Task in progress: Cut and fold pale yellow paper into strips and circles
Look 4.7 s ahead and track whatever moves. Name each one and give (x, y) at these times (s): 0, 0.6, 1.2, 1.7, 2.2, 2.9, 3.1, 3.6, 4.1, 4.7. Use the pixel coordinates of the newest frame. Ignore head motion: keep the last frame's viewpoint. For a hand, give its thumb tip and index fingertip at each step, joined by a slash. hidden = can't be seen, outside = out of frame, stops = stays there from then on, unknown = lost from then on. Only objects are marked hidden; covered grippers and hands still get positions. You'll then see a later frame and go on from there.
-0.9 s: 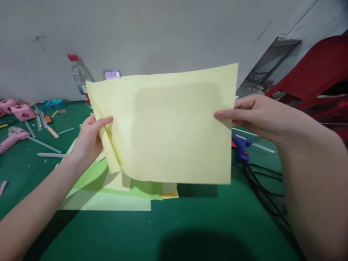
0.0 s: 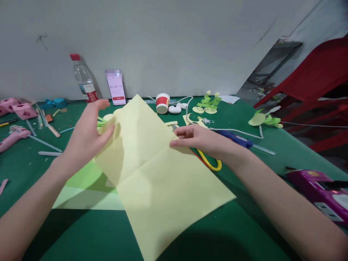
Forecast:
pale yellow paper sheet: (152, 168) (167, 190) (174, 210) (147, 208) (165, 182) (155, 195) (159, 191) (172, 192) (170, 195) (169, 192)
left hand: (119, 126)/(117, 106) (166, 181)/(167, 126) (184, 177)/(178, 191) (170, 156)/(160, 168) (157, 153)/(152, 162) (151, 156)/(143, 165) (150, 153)/(141, 162) (163, 161)/(159, 170) (160, 160)/(165, 162) (162, 157)/(163, 162)
right hand: (171, 147)/(170, 147) (181, 164)/(174, 150) (200, 155)/(204, 154) (173, 149)/(174, 154) (195, 126)/(194, 128) (194, 148)/(194, 154) (204, 143)/(207, 150) (187, 148)/(187, 151) (171, 158)/(173, 166) (172, 156)/(172, 164)

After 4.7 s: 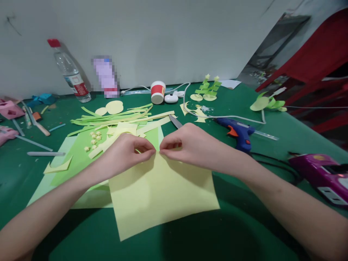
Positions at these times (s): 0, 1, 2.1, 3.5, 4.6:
pale yellow paper sheet: (163, 190) (172, 183) (186, 175) (158, 184) (160, 168)
left hand: (154, 152)/(156, 157) (158, 153)/(162, 156) (134, 126)/(135, 126) (142, 148)/(146, 149) (136, 146)/(140, 148)
right hand: (165, 150)/(166, 159) (172, 147)/(170, 156) (185, 140)/(181, 149) (161, 148)/(158, 154) (170, 137)/(169, 142)

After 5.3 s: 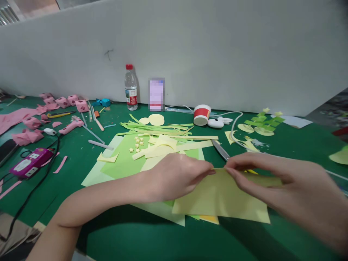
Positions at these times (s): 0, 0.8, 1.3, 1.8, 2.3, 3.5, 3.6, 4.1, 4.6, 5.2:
pale yellow paper sheet: (220, 196) (200, 210) (196, 221) (199, 226) (214, 227) (197, 198) (209, 211) (208, 224) (222, 218) (220, 187)
left hand: (207, 172)/(210, 178) (170, 163)/(164, 170) (190, 178)/(193, 178) (193, 178)/(193, 180) (178, 171)/(179, 165) (174, 167)/(176, 168) (183, 172)/(185, 174) (198, 180)/(203, 179) (165, 158)/(162, 158) (177, 169)/(183, 163)
right hand: (232, 171)/(229, 173) (239, 171)/(228, 167) (201, 178)/(195, 185) (204, 182)/(199, 190) (226, 191)/(216, 194) (289, 180)/(278, 180) (275, 179)/(260, 169) (214, 183)/(219, 196) (244, 183)/(243, 198) (248, 151)/(235, 152)

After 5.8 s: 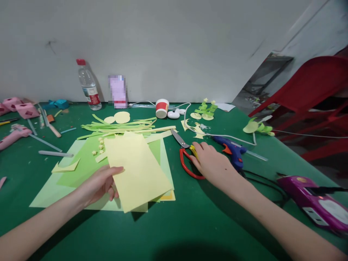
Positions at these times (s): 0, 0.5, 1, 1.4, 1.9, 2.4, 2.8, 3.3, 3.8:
pale yellow paper sheet: (136, 170) (138, 164) (126, 108) (134, 122) (134, 116) (137, 119) (132, 110) (126, 101) (152, 143)
scissors with red and yellow handles: (188, 151) (190, 151) (202, 156) (204, 178) (205, 177) (205, 178) (202, 178) (201, 181) (202, 182)
left hand: (127, 169)/(129, 179) (131, 170)/(127, 178) (115, 125)/(116, 129) (119, 127)/(124, 126) (119, 126)/(122, 124) (119, 124)/(118, 121) (109, 123)/(107, 119) (110, 123)/(108, 119) (127, 136)/(131, 130)
right hand: (191, 155)/(188, 149) (195, 163)/(192, 151) (191, 154)/(182, 152) (207, 201)/(175, 186) (205, 194)/(214, 223) (202, 195)/(174, 187) (197, 194)/(176, 181) (195, 189)/(174, 183) (196, 191)/(177, 183)

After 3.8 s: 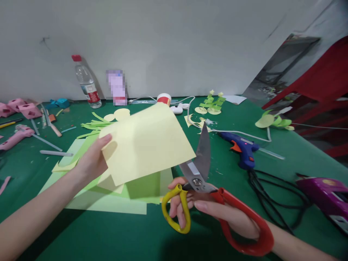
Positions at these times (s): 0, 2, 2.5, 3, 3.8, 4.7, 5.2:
pale yellow paper sheet: (147, 144) hidden (119, 105) (109, 100) (108, 106) (141, 117) (148, 139)
scissors with red and yellow handles: (201, 191) (201, 192) (204, 190) (200, 192) (200, 163) (216, 191) (216, 191)
right hand: (194, 201)/(172, 190) (197, 200)/(172, 195) (198, 190)/(179, 195) (195, 205)/(183, 218) (203, 166)/(202, 156) (225, 119)/(232, 89) unknown

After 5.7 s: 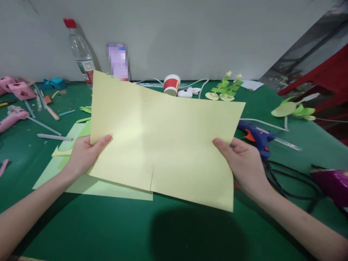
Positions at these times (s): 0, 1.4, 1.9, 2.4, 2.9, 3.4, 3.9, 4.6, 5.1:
pale yellow paper sheet: (160, 141) (162, 146) (132, 152) (123, 155) (115, 152) (133, 158) (141, 147) (160, 161) (152, 158)
pale yellow paper half sheet: hidden hidden hidden (209, 177) (203, 155) (202, 176) stops
right hand: (211, 139)/(209, 140) (213, 141)/(208, 143) (213, 142)/(210, 142) (218, 138)/(223, 149) (221, 126)/(216, 128) (170, 131)/(173, 129) (180, 118)/(177, 119) (184, 125)/(191, 126) (191, 130)/(188, 135)

